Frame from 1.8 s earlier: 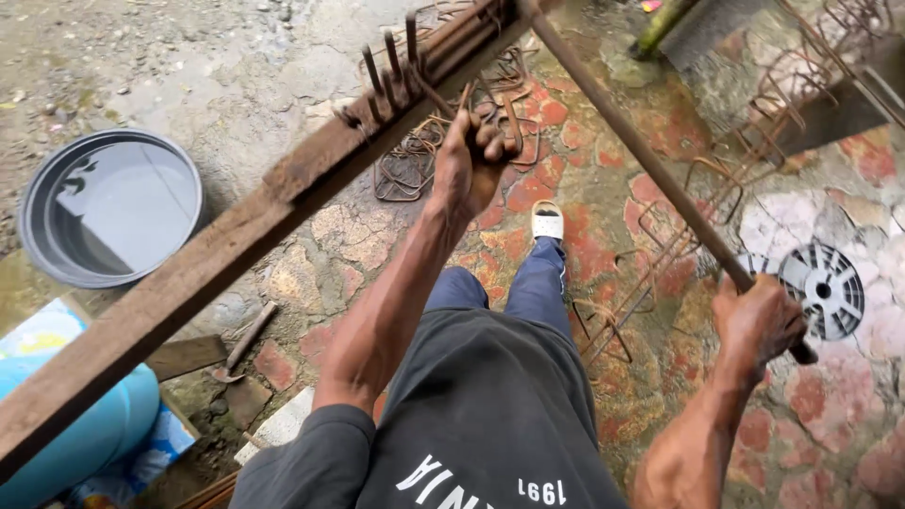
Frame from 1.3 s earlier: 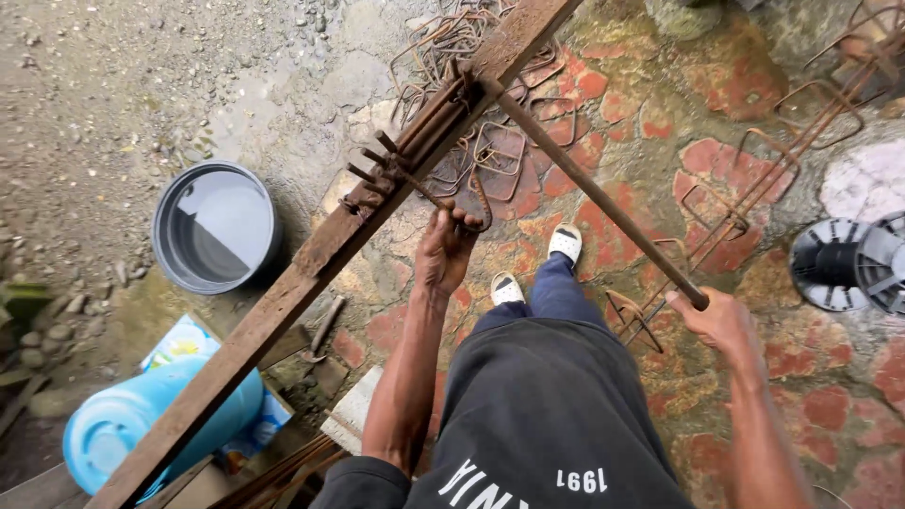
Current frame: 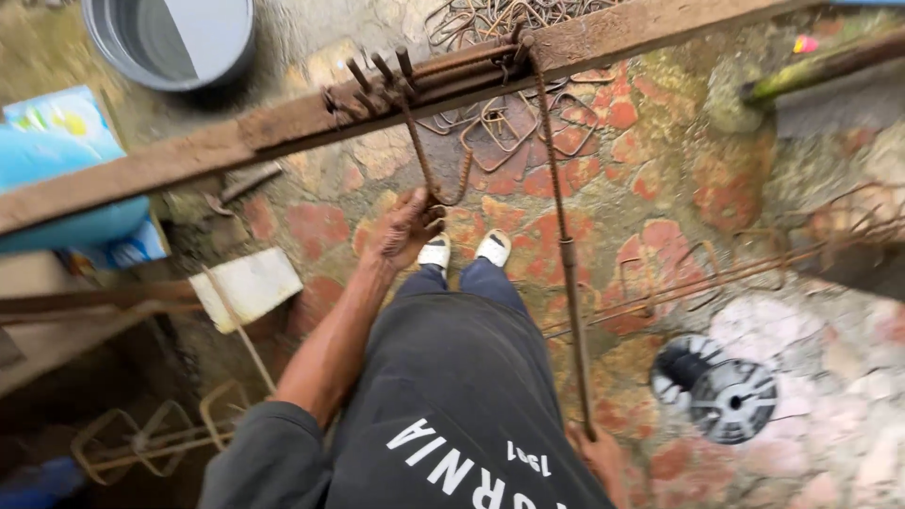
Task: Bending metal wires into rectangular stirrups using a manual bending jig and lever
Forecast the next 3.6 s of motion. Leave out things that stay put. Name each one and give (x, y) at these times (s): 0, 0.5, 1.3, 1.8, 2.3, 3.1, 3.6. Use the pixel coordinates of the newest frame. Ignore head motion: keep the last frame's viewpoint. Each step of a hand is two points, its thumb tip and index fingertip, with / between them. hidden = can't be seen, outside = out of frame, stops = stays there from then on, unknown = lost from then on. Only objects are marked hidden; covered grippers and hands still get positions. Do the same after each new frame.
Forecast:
bent rusty rebar stirrup: (467, 64) (441, 65) (441, 65) (441, 65) (469, 81) (460, 151) (462, 95)
metal pipe lever: (578, 339) (560, 321) (572, 331) (579, 343) (587, 355) (612, 394) (593, 390)
left hand: (422, 193)/(432, 191) (362, 255)/(370, 256) (362, 251)/(371, 251) (372, 229)/(385, 230) (378, 151)/(415, 164) (395, 139)/(406, 179) (378, 131)/(385, 177)
right hand: (571, 424)/(578, 429) (600, 466)/(597, 451) (649, 454)/(648, 446) unknown

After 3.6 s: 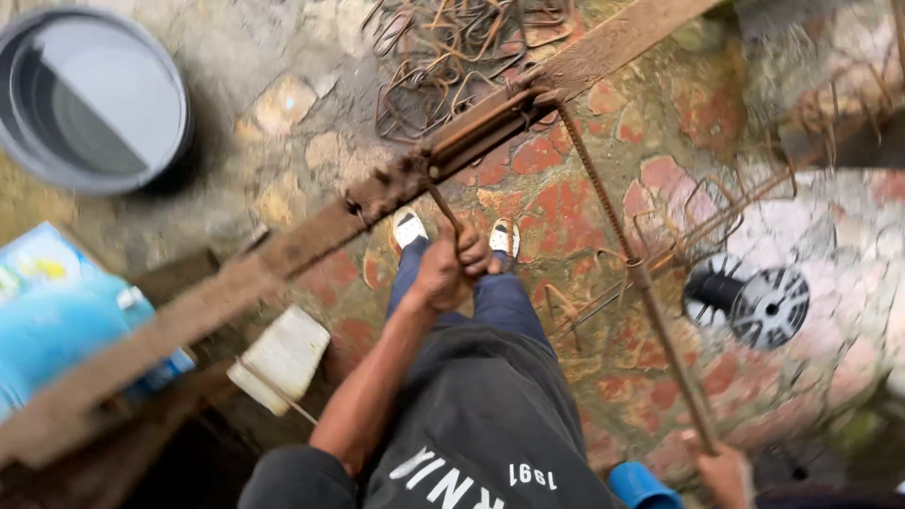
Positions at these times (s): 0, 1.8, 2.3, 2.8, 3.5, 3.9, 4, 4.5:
bent rusty rebar stirrup: (481, 124) (416, 133) (382, 158) (382, 210) (415, 198) (420, 203) (416, 205) (425, 195)
metal pipe lever: (676, 362) (868, 440) (775, 168) (719, 4) outside outside outside outside
left hand: (441, 214)/(456, 255) (414, 208)/(439, 203) (319, 321)/(406, 244) (392, 269)/(420, 258) (437, 253)/(451, 239) (435, 246)/(451, 235) (434, 245)/(448, 235) (436, 229)/(450, 231)
right hand: (684, 439)/(697, 446) (802, 426)/(830, 442) unknown

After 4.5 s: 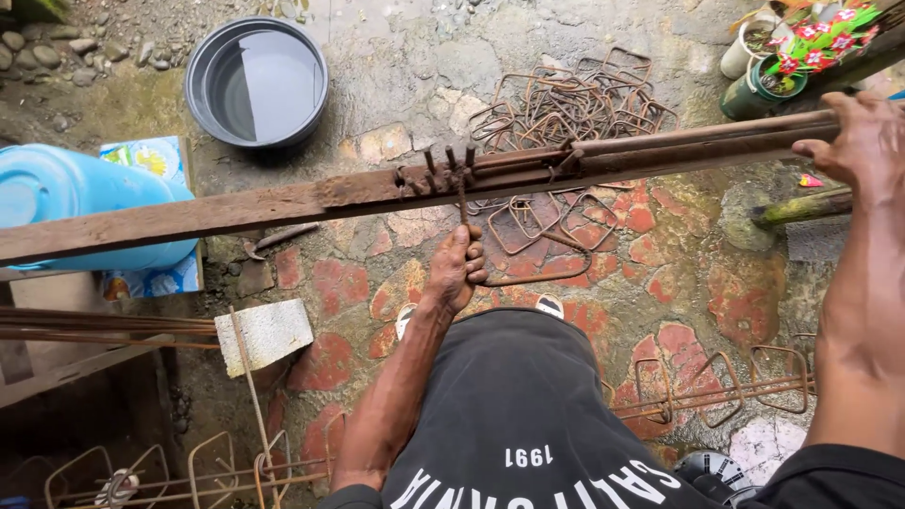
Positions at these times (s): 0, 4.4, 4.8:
bent rusty rebar stirrup: (467, 226) (520, 281) (508, 273)

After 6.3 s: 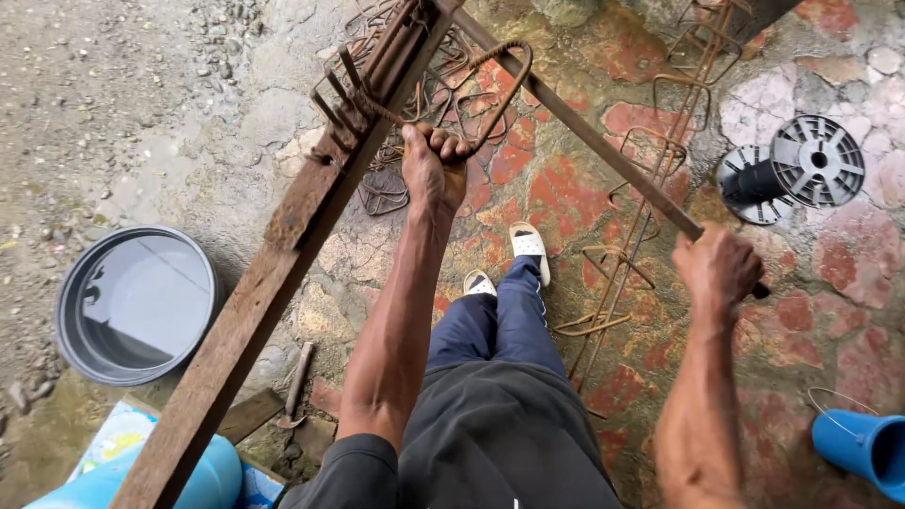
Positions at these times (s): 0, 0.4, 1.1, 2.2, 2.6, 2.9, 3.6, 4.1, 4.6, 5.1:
bent rusty rebar stirrup: (489, 124) (492, 131) (491, 134) (490, 130) (495, 138) (494, 134) (399, 42) outside (425, 20) (429, 49)
metal pipe lever: (608, 153) (601, 151) (559, 114) (600, 116) (642, 160) (766, 272) (715, 264) (684, 151) (683, 23) (629, 53)
left hand: (403, 126)/(425, 134) (406, 134)/(425, 148) (405, 147)/(426, 149) (402, 146)/(424, 140) (410, 145)/(430, 146) (413, 142)/(431, 152) (354, 102)/(362, 76) outside (444, 51)/(489, 34) (415, 139)/(430, 119)
right hand: (683, 229)/(699, 252) (687, 223)/(711, 229) (642, 185)/(674, 194) (622, 140)/(619, 152) (706, 197)/(706, 211) (789, 300)/(817, 321) (739, 306)/(743, 347) (717, 179)/(712, 213) (742, 48)/(746, 79) (707, 61)/(717, 74)

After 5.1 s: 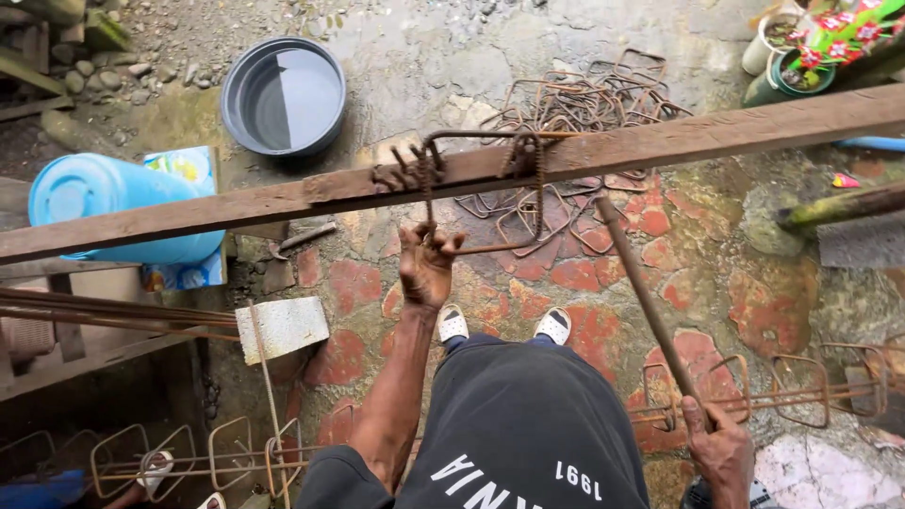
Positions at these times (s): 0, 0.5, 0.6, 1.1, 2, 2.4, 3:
bent rusty rebar stirrup: (484, 191) (479, 182) (480, 187) (491, 207) (492, 205) (489, 210) (487, 213)
metal pipe lever: (659, 328) (598, 340) (599, 345) (600, 342) (713, 330) (726, 336) (764, 244)
left hand: (409, 229)/(436, 226) (409, 207)/(426, 226) (409, 213)/(425, 232) (425, 226)/(439, 243) stops
right hand: (685, 401)/(689, 416) (618, 404)/(623, 411) (618, 410)/(622, 416) (619, 405)/(625, 406) (714, 357)/(731, 337) (733, 366)/(747, 350) (794, 268)/(796, 261)

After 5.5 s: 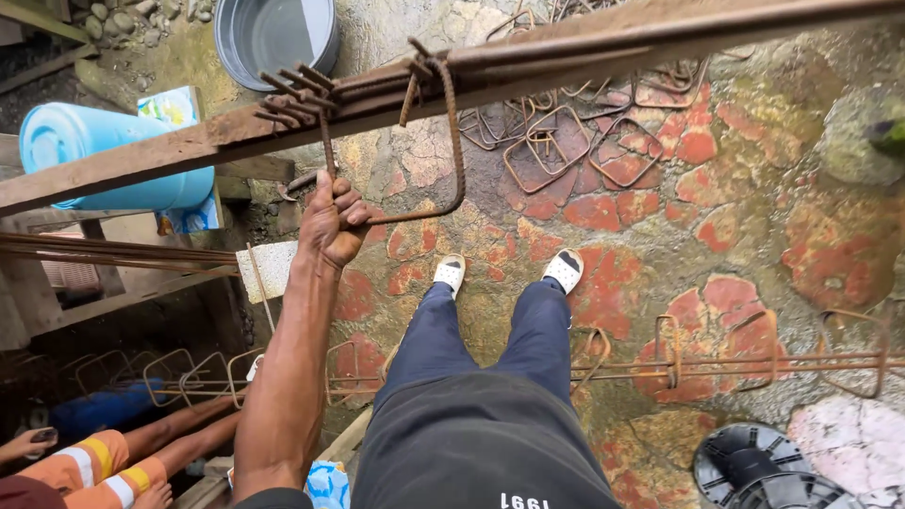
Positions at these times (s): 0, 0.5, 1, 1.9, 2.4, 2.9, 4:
bent rusty rebar stirrup: (393, 153) (429, 192) (403, 192) (430, 132) (434, 128) (397, 143) (428, 133)
metal pipe lever: hidden hidden (831, 296) (671, 241) (642, 245) (555, 286) (402, 283)
left hand: (319, 170)/(336, 192) (323, 155)/(344, 174) (339, 145)/(354, 172) (357, 155)/(376, 175) (356, 150)/(375, 171) (336, 150)/(348, 171) (365, 145)/(374, 174)

